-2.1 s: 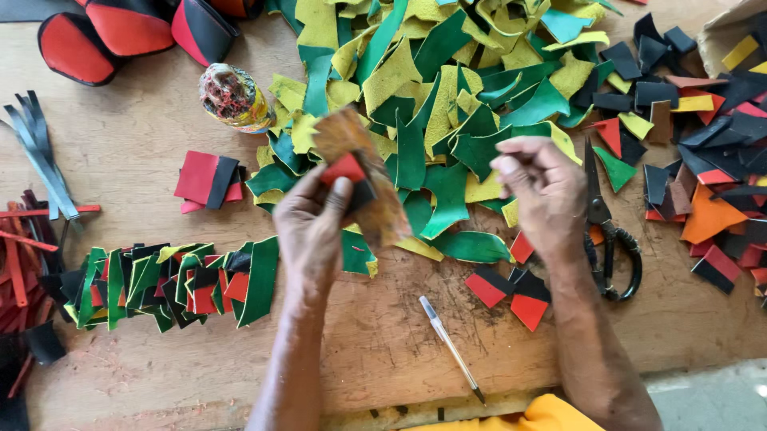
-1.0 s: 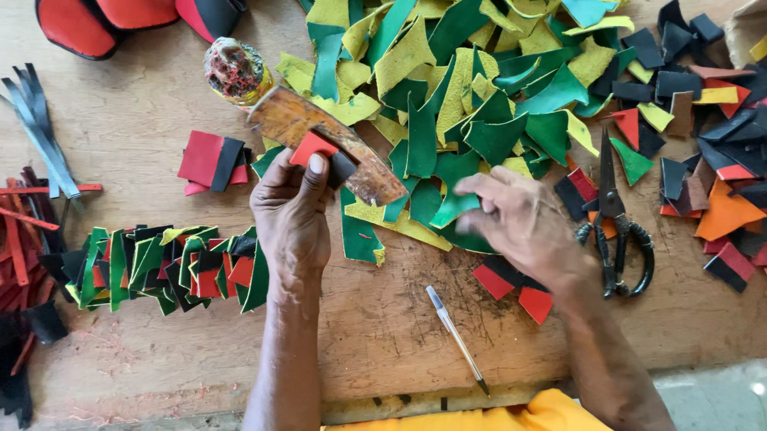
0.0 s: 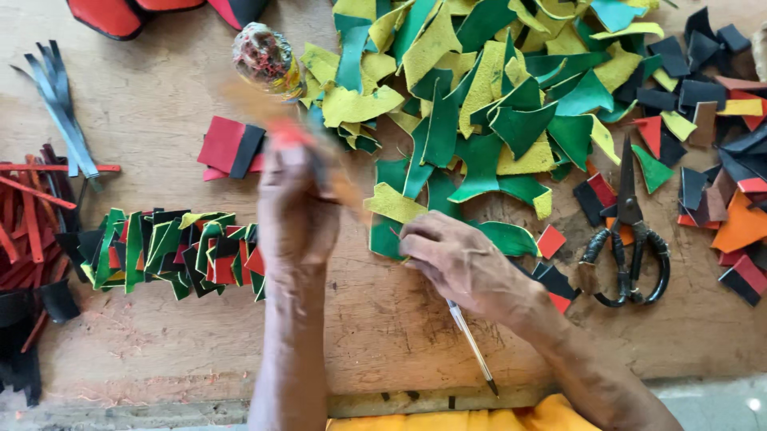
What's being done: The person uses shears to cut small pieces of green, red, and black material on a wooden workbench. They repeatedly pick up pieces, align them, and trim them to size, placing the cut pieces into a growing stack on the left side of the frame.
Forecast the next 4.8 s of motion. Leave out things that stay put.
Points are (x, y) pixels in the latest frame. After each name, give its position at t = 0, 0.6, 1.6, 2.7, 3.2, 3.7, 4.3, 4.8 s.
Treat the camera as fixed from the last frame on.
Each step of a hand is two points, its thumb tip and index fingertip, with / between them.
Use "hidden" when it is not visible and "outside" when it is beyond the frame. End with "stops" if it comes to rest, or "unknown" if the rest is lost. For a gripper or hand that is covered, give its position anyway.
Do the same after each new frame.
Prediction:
brown curved template strip: (306, 150) (414, 198) (394, 212) (366, 165) (382, 155) (393, 158) (407, 143) (406, 150)
red and black leather patch: (297, 141) (400, 186) (392, 190) (346, 164) (369, 159) (377, 161) (394, 165) (395, 170)
curved green leather piece: (441, 128) (441, 128) hidden hidden (444, 123) (457, 134) (440, 131) (434, 136)
left hand: (296, 155)/(297, 136) (403, 181)/(399, 177) (394, 183)/(384, 184) (345, 151)/(346, 156) (371, 155)/(371, 140) (381, 157)/(379, 138) (402, 166)/(399, 144) (403, 171)/(403, 150)
right hand: (410, 265)/(403, 251) (453, 261)/(451, 249) (405, 127)/(397, 75) (385, 140)/(383, 75) (461, 147)/(454, 129) (464, 171)/(465, 138) (455, 164)/(454, 140) (444, 167)/(446, 144)

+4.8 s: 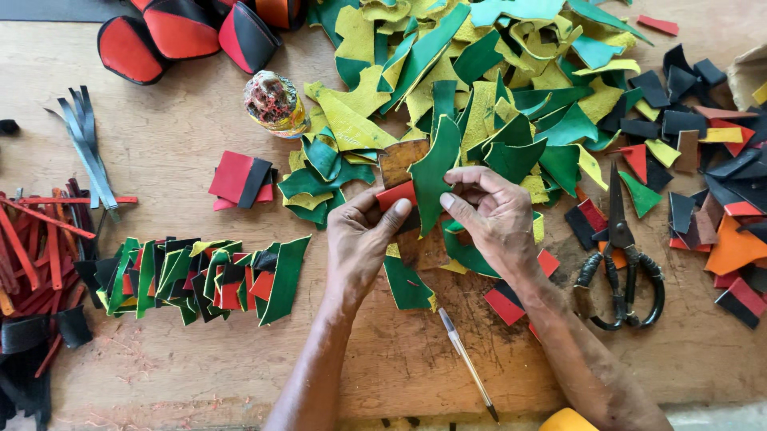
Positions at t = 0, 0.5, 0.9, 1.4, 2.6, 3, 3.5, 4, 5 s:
brown curved template strip: (407, 186) (413, 200) (415, 198) (417, 199) (425, 169) stops
red and black leather patch: (398, 204) (403, 208) (404, 211) (408, 213) hidden (412, 196) stops
curved green leather piece: (434, 172) (437, 178) (440, 183) (443, 184) (447, 209) (494, 195) (511, 169) (501, 165) (494, 166)
black-handled shears: (621, 236) (621, 236) (621, 236) (621, 236) (621, 236) (626, 232) (590, 259) (519, 268) (511, 269)
left hand: (405, 205)/(405, 185) (405, 199)/(408, 188) (405, 204)/(411, 192) (410, 218)/(413, 203) (455, 217)/(447, 199) (484, 222)/(467, 208) (514, 203)/(508, 164) (508, 197)/(502, 144) (503, 200)/(494, 149)
right hand: (445, 201)/(445, 179) (437, 205)/(442, 187) (444, 207)/(443, 189) (449, 207)/(449, 186) (487, 223)/(485, 191) (610, 285)/(651, 265) (555, 302)/(555, 285) (505, 309)/(507, 294) (494, 305)/(502, 298)

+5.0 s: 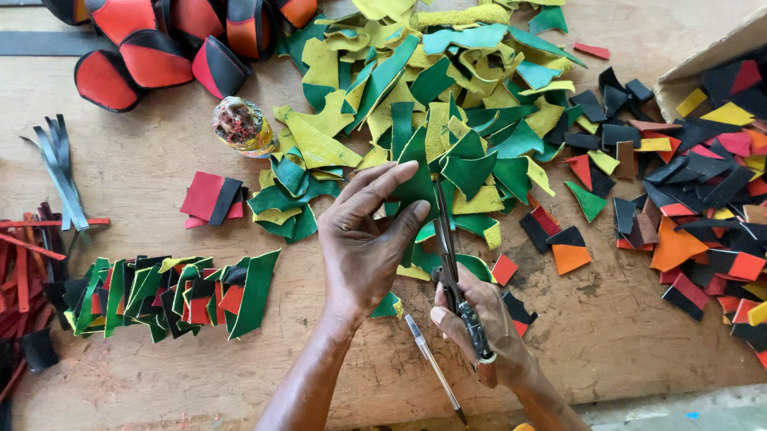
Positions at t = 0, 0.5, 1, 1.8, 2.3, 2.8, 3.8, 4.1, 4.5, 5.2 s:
curved green leather piece: (415, 180) (413, 180) (425, 192) (429, 203) (429, 205) (437, 210) (451, 221) (452, 257) (462, 273) (447, 235)
black-handled shears: (451, 278) (450, 278) (452, 279) (453, 265) (453, 265) (457, 264) (492, 241) (510, 229) stops
left hand: (426, 209)/(412, 164) (425, 210)/(411, 164) (435, 222)/(426, 171) (438, 235)/(430, 184) (437, 235)/(429, 180) (443, 244)/(439, 183) (464, 246)/(459, 188) (455, 290)/(452, 233) (353, 248)/(349, 245) (352, 218)/(337, 210)
right hand: (434, 311)/(444, 305) (434, 307)/(440, 301) (431, 317)/(434, 291) (432, 300)/(441, 288) (433, 287)/(440, 289) (434, 287)/(445, 289) (479, 260)/(494, 266) (502, 280)/(525, 240) (484, 273)/(477, 254) (447, 248)/(441, 230)

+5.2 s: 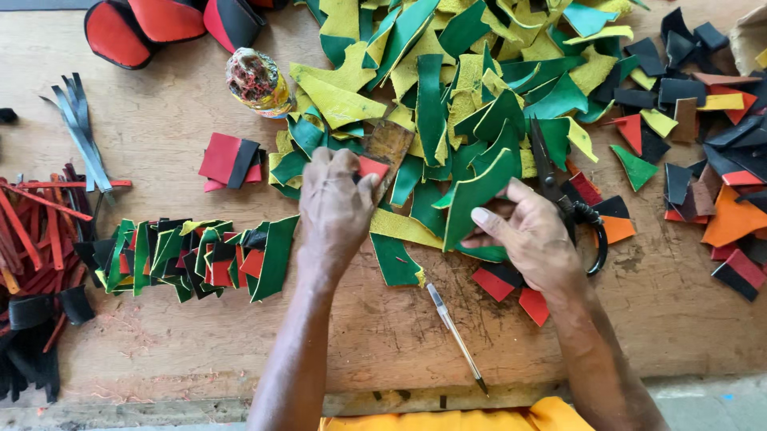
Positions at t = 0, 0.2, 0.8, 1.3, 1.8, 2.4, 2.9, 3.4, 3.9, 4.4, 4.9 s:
brown curved template strip: (383, 156) (378, 168) (378, 184) (394, 173) (390, 179) (390, 183) (374, 184) (350, 177) (349, 178) (354, 181) (381, 188)
red and black leather patch: (372, 169) (371, 175) (374, 184) (389, 185) (384, 183) (384, 187) (368, 188) (346, 181) (347, 183) (352, 185) (383, 189)
curved green leather piece: (476, 198) (462, 195) (449, 175) (435, 166) (430, 165) (429, 168) (411, 164) (384, 151) (382, 150) (388, 153) (436, 172)
left hand: (373, 176)/(356, 167) (377, 184)/(354, 164) (379, 186)/(367, 169) (388, 184)/(379, 154) (389, 187)/(381, 160) (393, 191)/(384, 165) (385, 184)/(372, 169) (356, 173)/(346, 153) (355, 173)/(342, 154) (359, 177)/(348, 157) (391, 189)/(376, 161)
right hand: (476, 212)/(469, 191) (465, 215)/(460, 192) (447, 199)/(452, 183) (422, 183)/(432, 169) (422, 183)/(426, 167) (420, 187)/(424, 169) (440, 164)/(428, 152) (461, 151)/(455, 140) unknown

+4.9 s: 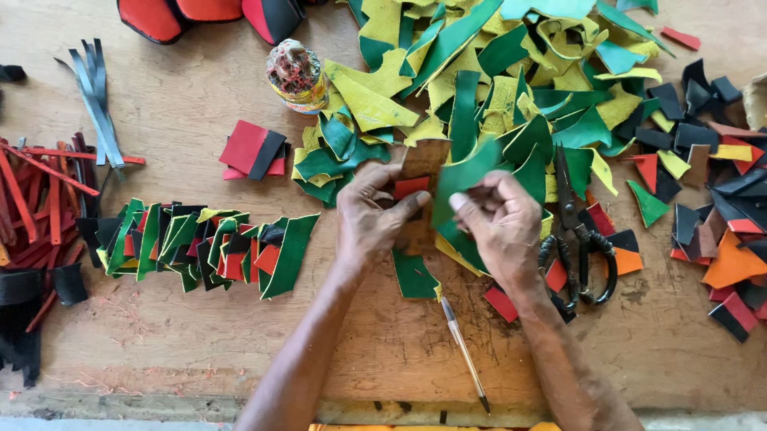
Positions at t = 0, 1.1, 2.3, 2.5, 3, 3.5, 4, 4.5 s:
red and black leather patch: (411, 194) (420, 215) (294, 243) stops
curved green leather piece: (461, 182) (428, 232) (300, 265) stops
black-handled shears: (567, 218) (567, 218) (567, 218) (576, 212) (580, 172) (561, 167) stops
crimson and black leather patch: (502, 302) (502, 302) (502, 302) (502, 302) (502, 302) (518, 297) (523, 260) (499, 241)
left hand: (427, 196)/(414, 166) (408, 222)/(408, 205) (474, 282)/(477, 256) (506, 293)/(544, 264) (531, 264)/(542, 242) (491, 236)/(505, 221) (415, 205)/(408, 168) (427, 205)/(413, 180)
right hand: (458, 198)/(468, 186) (425, 234)/(421, 209) (520, 253)/(536, 237) (566, 272)/(607, 238) (592, 233)/(609, 216) (527, 305)/(536, 282) (561, 264)/(538, 257) (554, 249)/(538, 250)

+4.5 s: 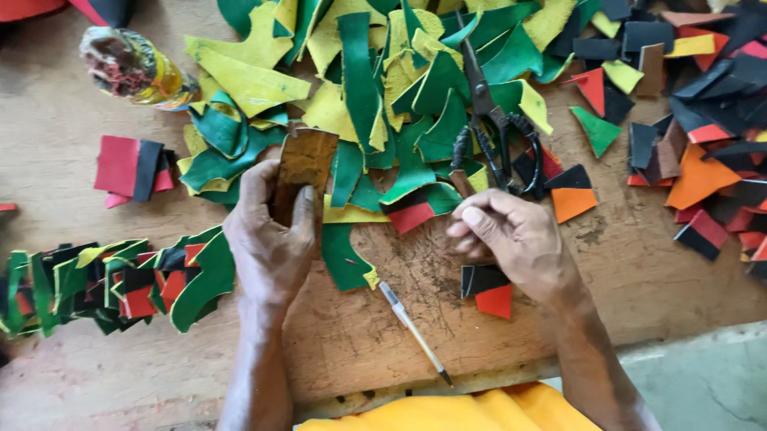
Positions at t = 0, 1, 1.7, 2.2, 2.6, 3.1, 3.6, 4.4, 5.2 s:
brown curved template strip: (304, 177) (328, 198) (352, 195) (359, 192) (356, 192) (347, 193) (352, 196) (349, 195) (358, 205)
crimson and black leather patch: (409, 213) (381, 190) (356, 193) (354, 195) (352, 194) (344, 194) (346, 194) (351, 189) (352, 202)
left hand: (310, 190)/(284, 164) (312, 201)/(299, 171) (324, 223)/(335, 167) (341, 213)/(330, 169) (339, 217)/(333, 172) (334, 217)/(333, 170) (336, 218)/(337, 173) (334, 211)/(337, 173) (347, 228)/(353, 189)
right hand: (467, 212)/(456, 214) (387, 193)/(384, 181) (372, 194)/(372, 176) (394, 168)/(374, 173) (365, 199)/(354, 164) (363, 205)/(355, 167) (364, 203)/(349, 167) (343, 224)/(370, 186) (370, 194)/(350, 181)

